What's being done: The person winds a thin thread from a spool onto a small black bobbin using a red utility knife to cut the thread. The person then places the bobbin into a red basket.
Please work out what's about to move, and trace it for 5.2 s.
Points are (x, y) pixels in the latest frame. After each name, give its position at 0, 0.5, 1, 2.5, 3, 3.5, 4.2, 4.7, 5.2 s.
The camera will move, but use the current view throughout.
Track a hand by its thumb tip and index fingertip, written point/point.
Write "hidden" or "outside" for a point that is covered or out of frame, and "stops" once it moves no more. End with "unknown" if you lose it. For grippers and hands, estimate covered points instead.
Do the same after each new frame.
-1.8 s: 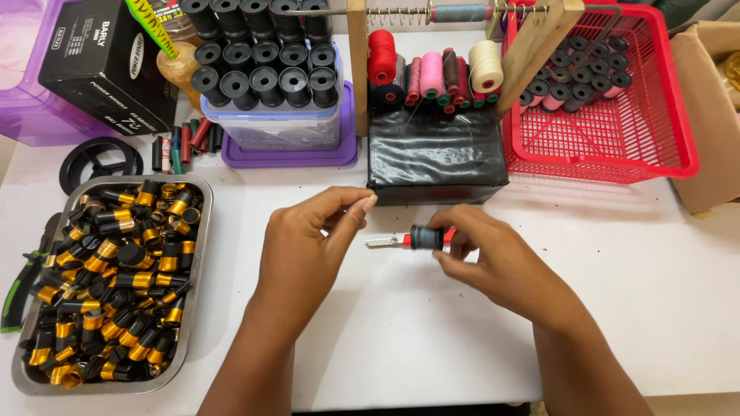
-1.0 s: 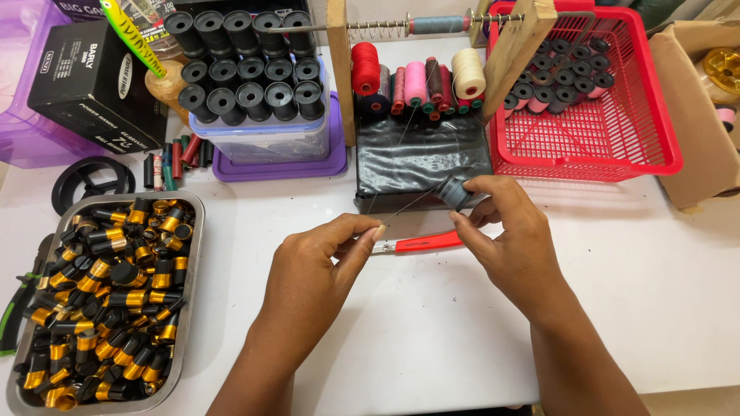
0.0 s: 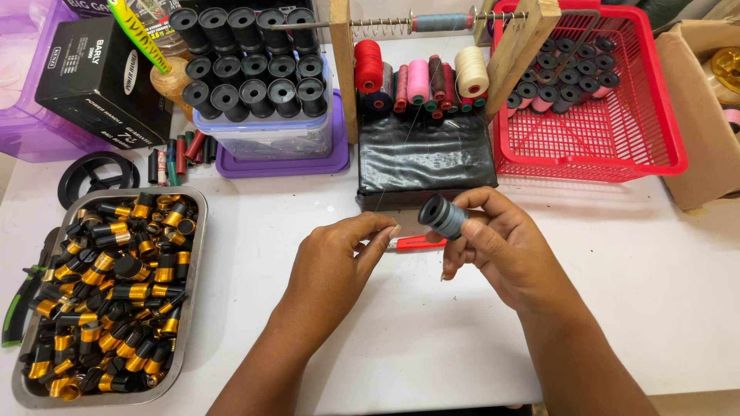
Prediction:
small black bobbin with grey-blue thread: (443, 217) (413, 316) (433, 227) (450, 208) (477, 205) (484, 191) (414, 292) (445, 198) (463, 188)
left hand: (390, 234)/(397, 223) (363, 209)/(371, 197) (340, 209)/(347, 200) (379, 229)/(385, 218) (382, 224)/(382, 211) (367, 216)/(371, 208) (351, 200)/(358, 192) (362, 214)/(369, 203) (370, 212)/(377, 204)
right hand: (468, 223)/(452, 207) (434, 319)/(416, 301) (433, 251)/(437, 228) (468, 218)/(462, 211) (504, 212)/(480, 200) (511, 195)/(484, 193) (433, 301)/(420, 282) (447, 224)/(460, 199) (460, 212)/(481, 191)

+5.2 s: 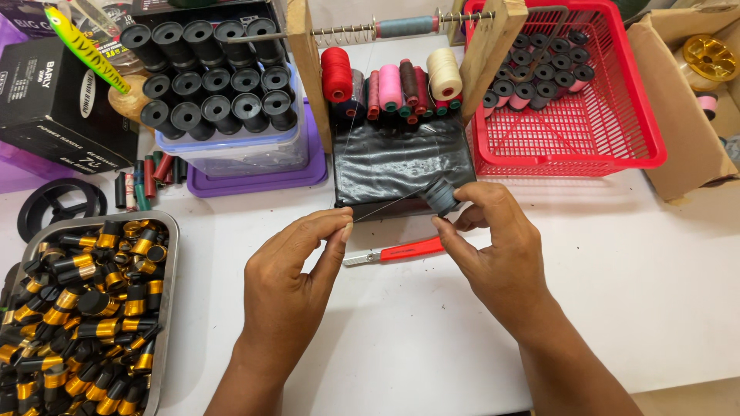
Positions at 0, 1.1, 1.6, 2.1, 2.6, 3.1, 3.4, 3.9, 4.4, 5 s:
small black bobbin with grey-blue thread: (441, 196) (421, 219) (451, 213) (392, 298) (408, 223) (423, 209) (413, 224) (380, 233) (378, 227) (400, 245)
left hand: (342, 232)/(349, 223) (367, 235)/(370, 219) (351, 228)/(354, 212) (335, 223)/(341, 210) (346, 243)/(350, 232) (361, 245)/(365, 236) (379, 256)/(369, 224) (375, 255)/(369, 216) (371, 250)/(366, 213) (396, 259)/(396, 239)
right hand: (440, 222)/(459, 199) (446, 225)/(425, 220) (480, 218)/(453, 208) (410, 308)/(402, 286) (418, 247)/(420, 221) (428, 236)/(445, 208) (433, 233)/(428, 219) (541, 168)/(469, 202) (450, 217)/(455, 198) (403, 268)/(406, 229)

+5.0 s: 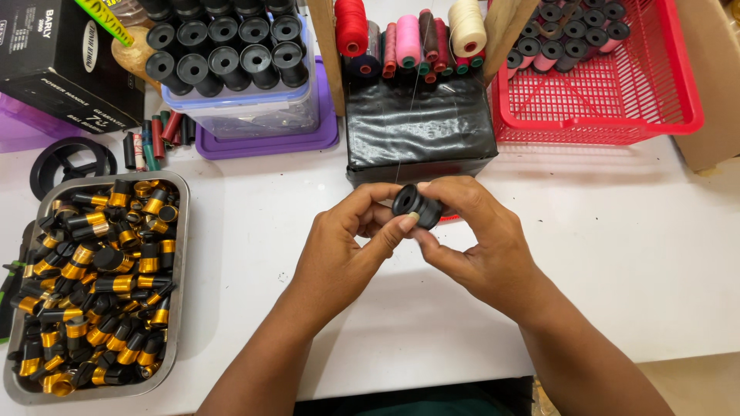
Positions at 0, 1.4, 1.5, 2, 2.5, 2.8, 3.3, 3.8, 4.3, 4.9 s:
small black bobbin with grey-blue thread: (416, 207) (439, 191) (438, 191) (444, 193) (446, 195) (442, 192) (444, 189) (442, 189) (446, 190) (446, 184)
left hand: (412, 220)/(411, 201) (408, 225)/(419, 194) (409, 225)/(418, 193) (416, 232)/(425, 198) stops
right hand: (418, 231)/(423, 190) (443, 210)/(441, 180) (443, 208)/(438, 183) (439, 209)/(444, 184) (437, 209)/(444, 185) (441, 207)/(441, 184) (436, 210)/(440, 177) (447, 205)/(440, 174) (439, 209)/(445, 175) (456, 193)/(448, 169)

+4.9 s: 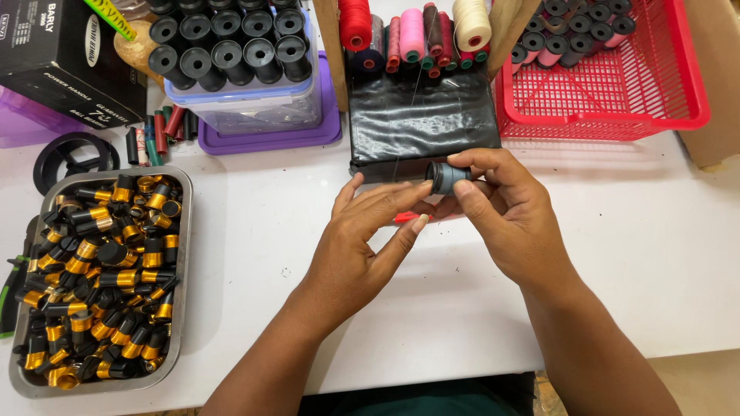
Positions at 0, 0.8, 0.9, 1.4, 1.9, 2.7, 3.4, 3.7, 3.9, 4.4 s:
small black bobbin with grey-blue thread: (449, 178) (449, 180) (448, 179) (448, 182) (451, 176) (452, 176) (452, 176) (452, 176) (453, 177) (465, 161)
left hand: (423, 225)/(433, 189) (423, 227)/(430, 193) (425, 228)/(429, 189) (427, 230)/(434, 190) (425, 231)/(428, 186) (427, 230)/(431, 184) (431, 233)/(436, 183) (430, 233)/(434, 183) (432, 236)/(437, 185) (407, 209)/(410, 207)
right hand: (459, 187)/(451, 163) (456, 189)/(454, 167) (459, 186)/(456, 161) (446, 197)/(453, 167) (460, 185)/(459, 164) (463, 188)/(463, 157) (459, 190)/(456, 162) (467, 180)/(460, 161) (447, 195)/(460, 162) (472, 179)/(478, 153)

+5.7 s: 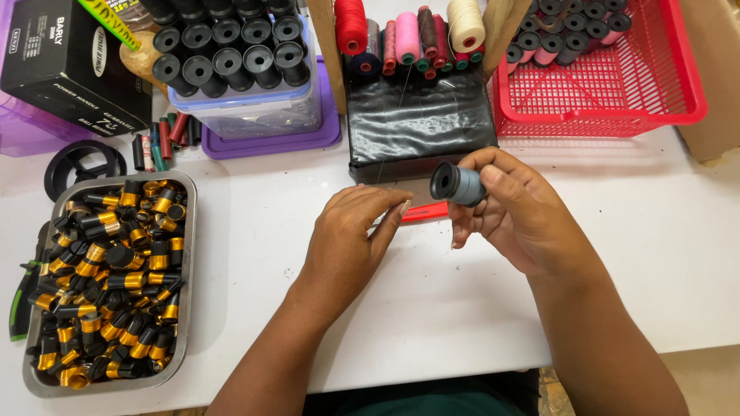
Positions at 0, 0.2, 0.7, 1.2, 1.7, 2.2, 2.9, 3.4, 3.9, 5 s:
small black bobbin with grey-blue thread: (458, 185) (442, 224) (410, 231) (434, 175) (464, 152) (491, 140) (468, 181) (403, 261) (444, 161) (458, 178)
left hand: (405, 206)/(410, 201) (388, 197)/(392, 185) (328, 174)/(323, 143) (352, 190)/(356, 183) (385, 203)/(389, 195) (362, 185)/(359, 167) (367, 192)/(373, 180) (337, 178)/(337, 156) (360, 202)/(364, 189) (372, 193)/(378, 185)
right hand: (483, 172)/(462, 178) (464, 218)/(448, 206) (420, 243)/(411, 226) (438, 198)/(451, 171) (464, 177)/(487, 154) (506, 155)/(510, 139) (499, 178)/(474, 176) (419, 272)/(410, 256) (445, 184)/(460, 161) (482, 177)/(468, 175)

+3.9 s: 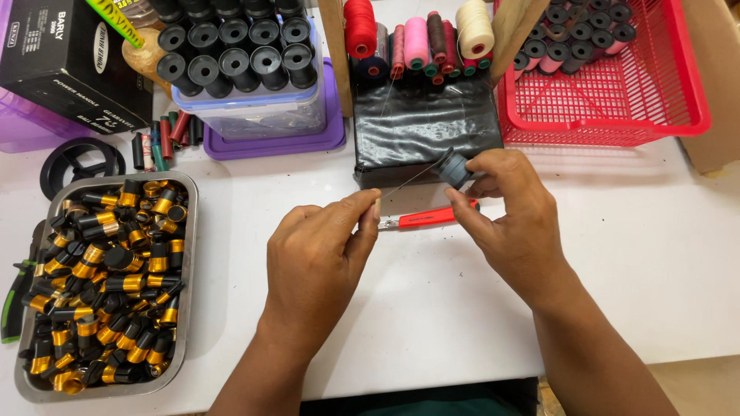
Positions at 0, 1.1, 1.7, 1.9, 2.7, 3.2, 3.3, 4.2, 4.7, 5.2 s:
small black bobbin with grey-blue thread: (454, 169) (469, 187) (424, 283) (418, 256) (447, 176) (461, 163) (460, 163) (424, 244) (417, 297) (434, 197)
left hand: (370, 209)/(374, 196) (381, 199)/(387, 192) (364, 191)/(374, 170) (359, 190)/(360, 162) (370, 198)/(372, 197) (383, 203)/(385, 199) (382, 201)/(384, 197) (393, 209)/(398, 194) (368, 190)/(376, 171) (359, 193)/(361, 188)
right hand: (454, 192)/(471, 170) (495, 186)/(479, 183) (441, 277)/(428, 271) (429, 263)/(422, 254) (445, 201)/(457, 177) (456, 190)/(482, 169) (457, 191)/(484, 169) (446, 244)/(430, 231) (436, 293)/(424, 284) (435, 223)/(442, 199)

